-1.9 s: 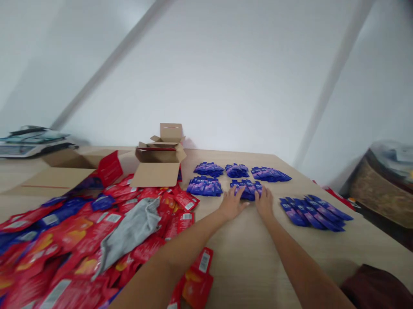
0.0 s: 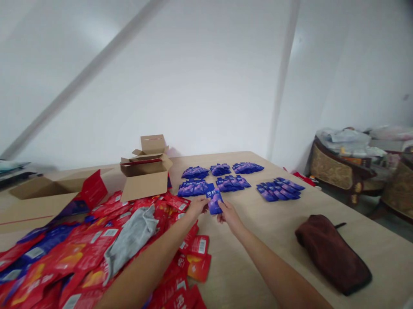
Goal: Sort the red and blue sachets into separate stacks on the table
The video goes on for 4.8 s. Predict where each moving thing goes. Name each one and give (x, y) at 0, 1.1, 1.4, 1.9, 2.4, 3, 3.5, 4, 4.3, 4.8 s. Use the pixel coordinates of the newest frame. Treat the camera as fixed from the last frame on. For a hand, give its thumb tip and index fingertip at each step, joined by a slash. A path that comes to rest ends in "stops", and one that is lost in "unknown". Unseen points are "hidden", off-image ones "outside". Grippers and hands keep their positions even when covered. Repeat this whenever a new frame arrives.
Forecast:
stack of blue sachets: (279, 189) (279, 189) (279, 189) (277, 187) (277, 186) (264, 179) (265, 176) stops
left hand: (211, 196)/(207, 202) (221, 181)/(219, 186) (228, 189)/(229, 189) (274, 209)/(277, 196) (289, 203)/(283, 190) unknown
right hand: (218, 200)/(216, 207) (230, 202)/(227, 204) (235, 200)/(232, 199) (287, 190)/(292, 179) unknown

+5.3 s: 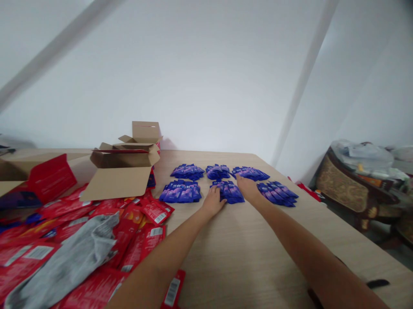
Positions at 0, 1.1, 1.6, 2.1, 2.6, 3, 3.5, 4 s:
stack of blue sachets: (277, 192) (271, 192) (270, 190) (265, 189) (267, 191) (270, 203) stops
left hand: (226, 200)/(221, 189) (237, 202)/(234, 187) (273, 209)/(271, 196) (272, 208)/(260, 191) (268, 216)/(260, 196) (204, 236)/(200, 212) (70, 250)/(90, 225) outside
right hand: (240, 183)/(237, 177) (284, 187)/(287, 182) (281, 194)/(277, 190) (275, 194)/(268, 189) (275, 194)/(274, 187) (234, 199)/(237, 188) outside/(156, 275) outside/(139, 305)

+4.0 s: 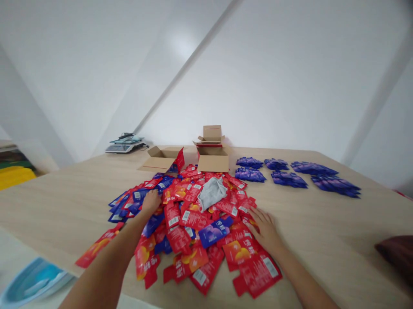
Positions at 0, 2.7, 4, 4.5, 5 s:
bunch of blue sachets: hidden (270, 227) (254, 212) (252, 213) (250, 212)
left hand: (157, 196)/(158, 193) (242, 211)/(239, 208) (173, 175)/(173, 175) unknown
right hand: (249, 225)/(246, 211) (277, 234)/(264, 226) (250, 210)/(262, 202) (249, 211)/(255, 206) (249, 212)/(253, 204)

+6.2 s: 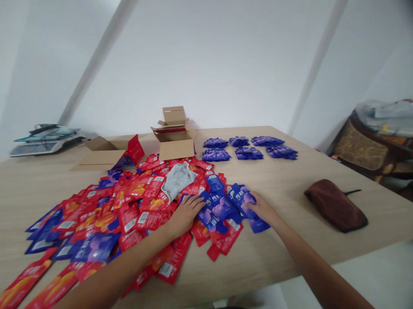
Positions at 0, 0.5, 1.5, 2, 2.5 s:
bunch of blue sachets: (244, 200) (243, 183) (253, 183) (261, 186) (245, 177)
blue sachet: hidden hidden (235, 196) (236, 182) hidden
left hand: (195, 215)/(208, 207) (219, 189)/(217, 179) (241, 206)/(247, 193) (234, 181)/(233, 183) unknown
right hand: (246, 203)/(245, 193) (244, 183)/(244, 182) (254, 183)/(253, 183) (262, 186)/(259, 185) (248, 177)/(248, 178)

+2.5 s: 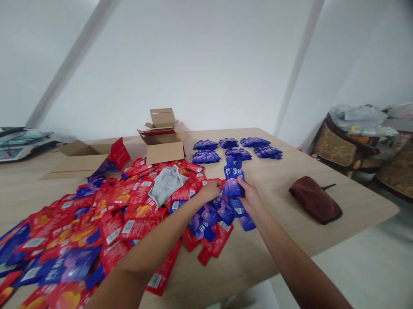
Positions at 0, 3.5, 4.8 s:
right hand: (237, 178)/(237, 179) (234, 182)/(233, 181) (227, 181)/(234, 175)

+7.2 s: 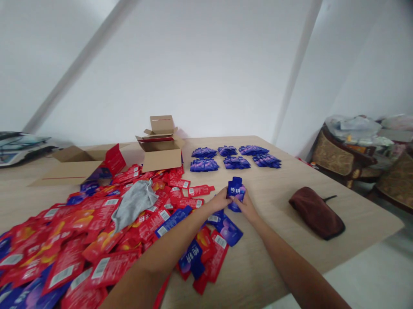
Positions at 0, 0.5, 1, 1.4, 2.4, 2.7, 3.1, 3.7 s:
blue sachet with barcode: (215, 218) (219, 198) hidden hidden hidden hidden hidden hidden
left hand: (230, 199)/(234, 188) (221, 201)/(219, 197) (228, 183)/(234, 195) (232, 183)/(234, 189) (234, 187)/(238, 190) (236, 188)/(238, 191) (239, 193)/(237, 191) (226, 194)/(221, 188)
right hand: (232, 197)/(237, 187) (244, 191)/(242, 192) (236, 194)/(233, 191) (237, 193)/(233, 191) (249, 190)/(243, 186) stops

